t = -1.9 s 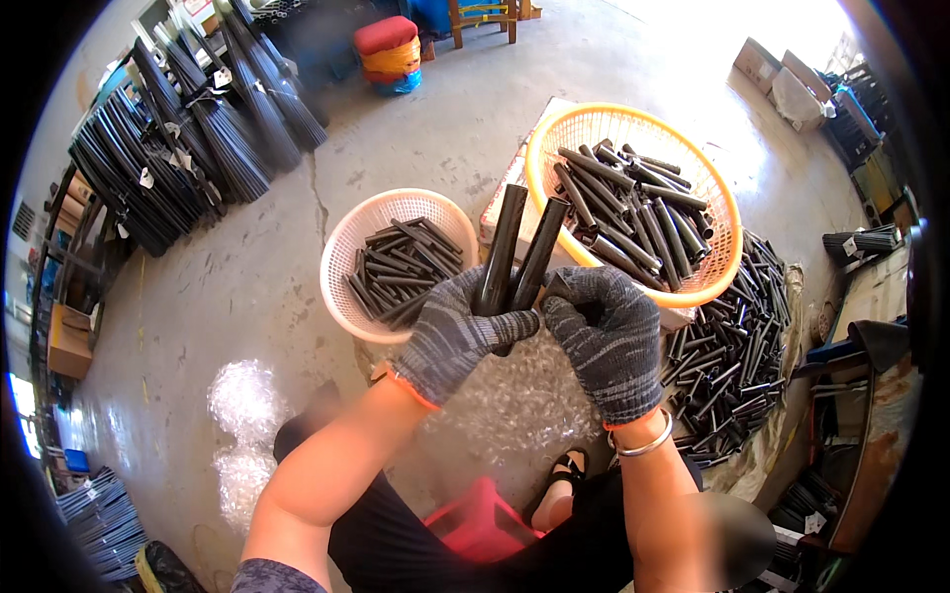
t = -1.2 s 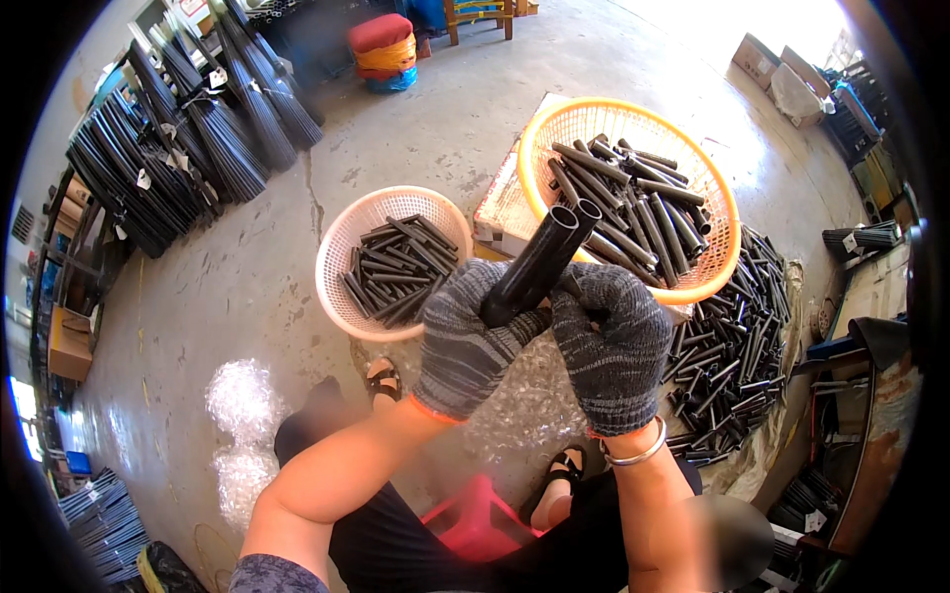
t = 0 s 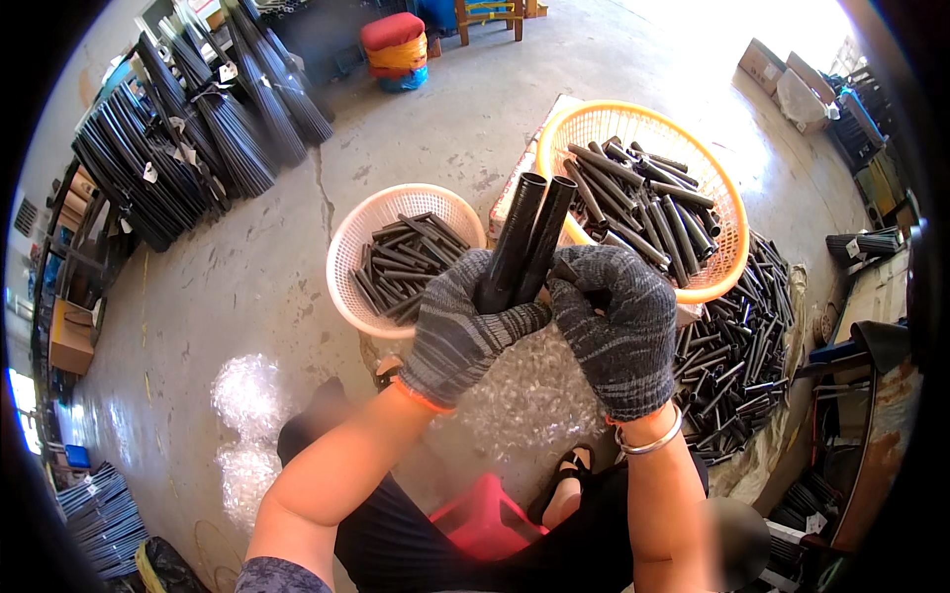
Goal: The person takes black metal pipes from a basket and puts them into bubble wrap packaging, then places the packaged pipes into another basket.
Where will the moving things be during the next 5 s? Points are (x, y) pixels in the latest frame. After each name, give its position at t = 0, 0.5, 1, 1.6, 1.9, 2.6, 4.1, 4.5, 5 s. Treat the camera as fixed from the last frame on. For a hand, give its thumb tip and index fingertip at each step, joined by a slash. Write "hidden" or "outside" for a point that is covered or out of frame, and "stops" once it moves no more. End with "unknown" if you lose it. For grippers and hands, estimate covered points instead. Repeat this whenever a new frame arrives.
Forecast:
pair of black pipes: (524, 248) (546, 244) (499, 266) (501, 285) (425, 272) (517, 296) (516, 279) (513, 267) (495, 266)
small dark blade: (563, 270) (576, 253) hidden hidden hidden hidden (552, 290) (557, 266) (526, 279)
left hand: (541, 314)/(530, 267) (551, 295)/(536, 261) (522, 321)/(534, 256) (487, 346)/(534, 272) (411, 334)/(476, 246) (517, 363)/(526, 280) (536, 332)/(529, 295) (544, 338)/(532, 279) (526, 333)/(511, 275)
right hand: (561, 287)/(566, 271) (562, 272)/(571, 261) (564, 260)/(575, 256) (586, 261)/(590, 260) (667, 243)/(671, 249) (578, 320)/(579, 292) (552, 308)/(551, 297) (552, 284)/(553, 280) (539, 305)/(532, 280)

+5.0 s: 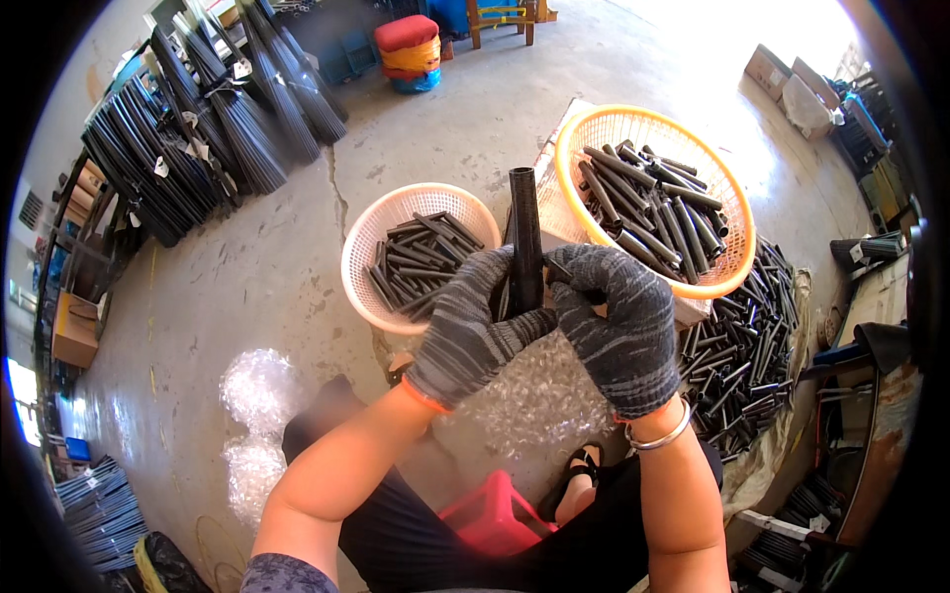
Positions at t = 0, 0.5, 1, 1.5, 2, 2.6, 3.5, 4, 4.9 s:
pair of black pipes: (524, 255) (525, 250) (534, 246) (526, 291) (498, 280) (514, 287) (520, 306) (471, 261) (525, 268)
small dark blade: (555, 267) (553, 265) (582, 238) hidden hidden hidden hidden hidden hidden
left hand: (552, 321)/(538, 265) (554, 301)/(545, 257) (552, 322)/(544, 247) (526, 349)/(546, 250) (498, 314)/(509, 241) (517, 302)/(533, 240) (502, 350)/(552, 289) (470, 288)/(504, 268) (547, 297)/(579, 278)
right hand: (566, 292)/(561, 268) (561, 290)/(561, 266) (573, 252)/(580, 247) (584, 265)/(587, 264) (638, 348)/(643, 346) (698, 312)/(702, 305) (550, 330)/(539, 307) (559, 384)/(564, 369) (624, 412)/(623, 403)

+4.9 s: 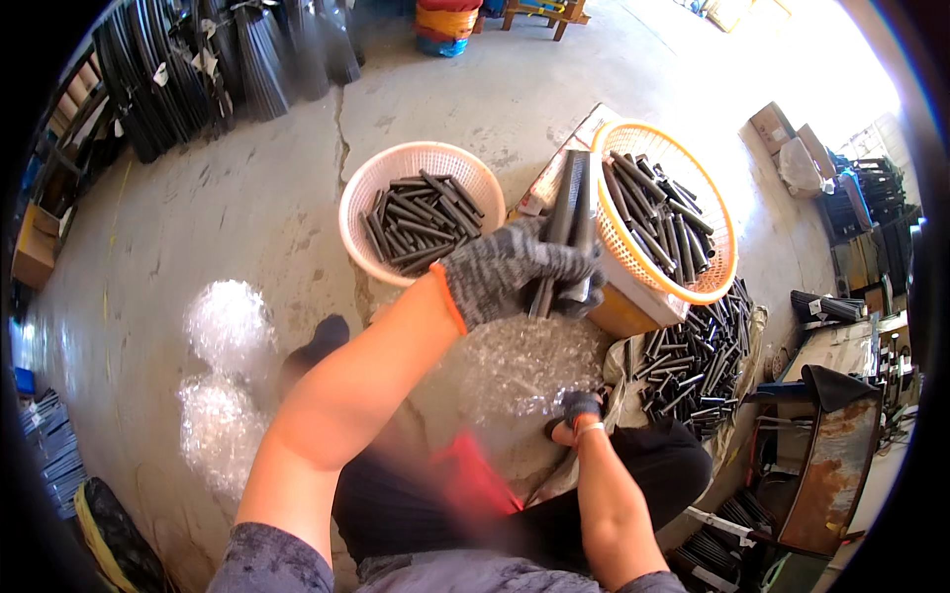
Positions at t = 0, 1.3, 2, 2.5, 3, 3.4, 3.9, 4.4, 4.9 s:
pair of black pipes: (566, 234) (536, 243) (526, 221) (524, 230) (534, 222) (539, 221) (529, 221) (495, 224) (449, 163)
left hand: (589, 258)/(601, 251) (547, 292)/(560, 283) (538, 252)/(553, 257) (530, 267)/(544, 269) (531, 274)/(544, 271) (537, 260)/(550, 265) (528, 263)/(539, 269) (528, 271)/(530, 257) (497, 190)/(502, 188)
right hand: (566, 391)/(566, 383) (542, 306)/(533, 299) (525, 296)/(508, 273) (519, 343)/(527, 327) (523, 388)/(528, 384) (514, 287)/(505, 265) (530, 336)/(529, 316) (536, 302)/(529, 311) (512, 358)/(521, 349)

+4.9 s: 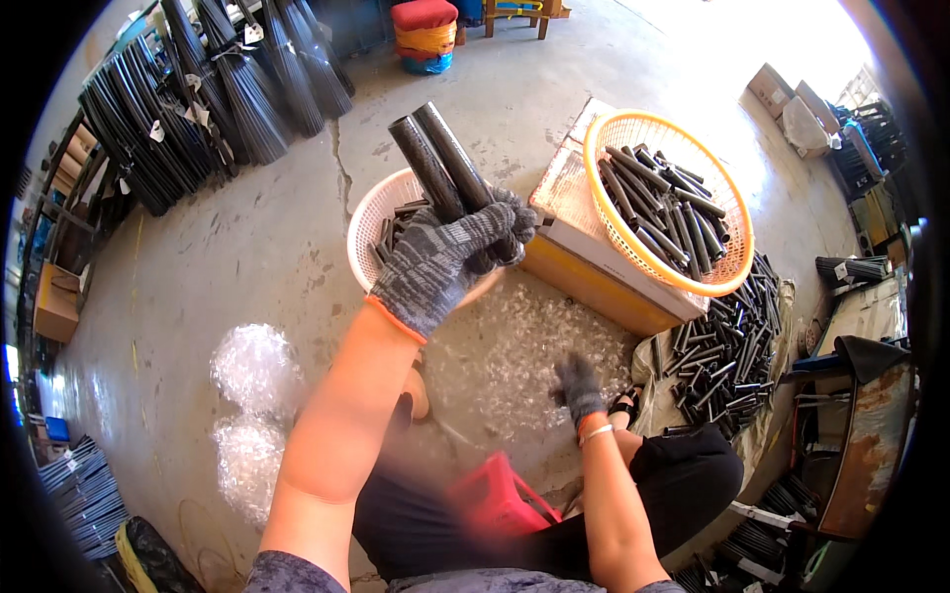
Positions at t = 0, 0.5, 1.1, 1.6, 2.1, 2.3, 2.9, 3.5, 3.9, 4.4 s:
pair of black pipes: (454, 185) (438, 184) (479, 182) (397, 184) (392, 174) (394, 186) (411, 181) (437, 195) (436, 285) hidden
left hand: (508, 208)/(516, 205) (492, 207)/(496, 209) (526, 214)/(522, 208) (438, 186)/(449, 181) (430, 172)/(442, 175) (451, 180)/(462, 177) (451, 185)/(460, 180) (462, 205)/(475, 197) (447, 296)/(443, 296) (459, 317)/(443, 306)
right hand: (559, 371)/(569, 361) (542, 378)/(543, 379) (514, 298)/(497, 294) (521, 367)/(543, 348) (545, 371)/(546, 370) (540, 386)/(557, 373) (548, 428)/(550, 421) (525, 383)/(529, 361) (602, 389)/(607, 366) (545, 442)/(539, 439)

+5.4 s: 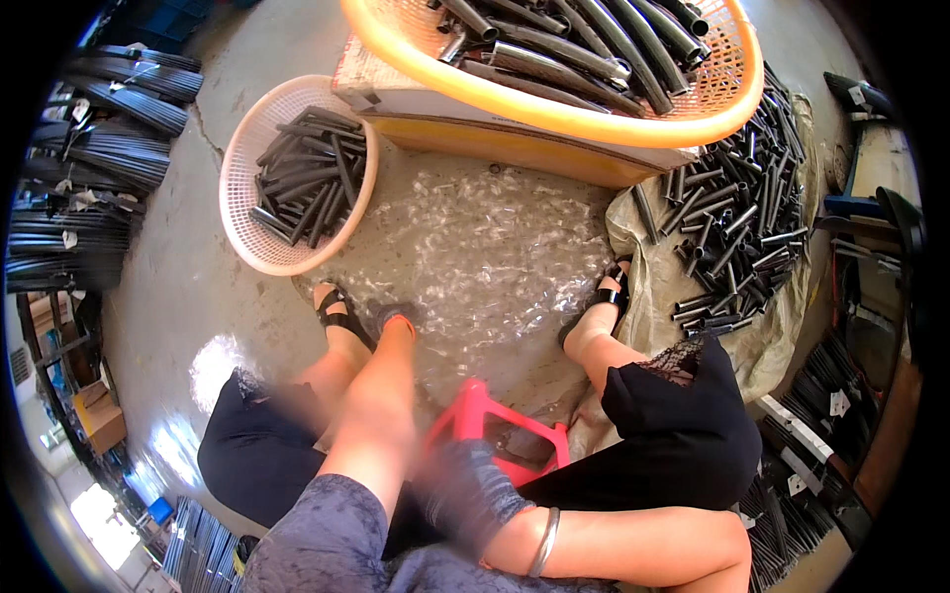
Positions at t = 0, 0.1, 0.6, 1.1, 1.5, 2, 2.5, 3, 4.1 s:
pile of clear plastic film scraps: (490, 259) (490, 259) (489, 243) (449, 261) (452, 242) (446, 245) (468, 211) (468, 241) (468, 241)
left hand: (415, 293)/(413, 301) (421, 279)/(413, 282) (570, 273)/(578, 260) (430, 249)/(409, 242) (452, 246)/(409, 219) (450, 311)/(440, 314) (458, 234)/(435, 198) (369, 264)/(349, 275) (535, 71)/(553, 19)
right hand: (445, 495)/(445, 480) (445, 493)/(446, 478) (448, 502)/(447, 481) (437, 511)/(438, 492) (431, 470)/(431, 469) (447, 485)/(446, 482) (416, 476)/(414, 464) (433, 490)/(433, 481) (435, 455)/(438, 450)

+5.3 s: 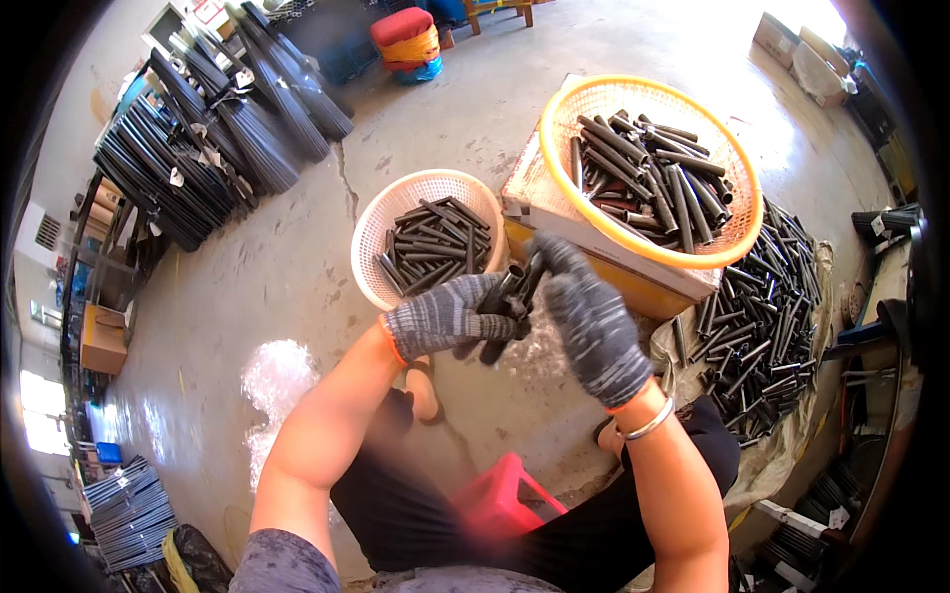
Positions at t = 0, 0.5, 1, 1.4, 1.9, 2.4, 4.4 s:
pair of black pipes: (505, 308) (501, 314) (488, 357) (487, 367) (450, 384) (386, 331) (455, 331)
left hand: (516, 332)/(527, 309) (517, 331)/(534, 305) (494, 391)/(524, 355) (512, 365)/(553, 285) (489, 363)/(519, 318) (394, 279)/(429, 244) (483, 291)/(503, 288)
right hand: (539, 290)/(547, 244) (493, 340)/(508, 287) (570, 280)/(564, 300) (561, 324)/(555, 310) (596, 302)/(590, 287) (654, 334)/(653, 316) (550, 309)/(549, 280)

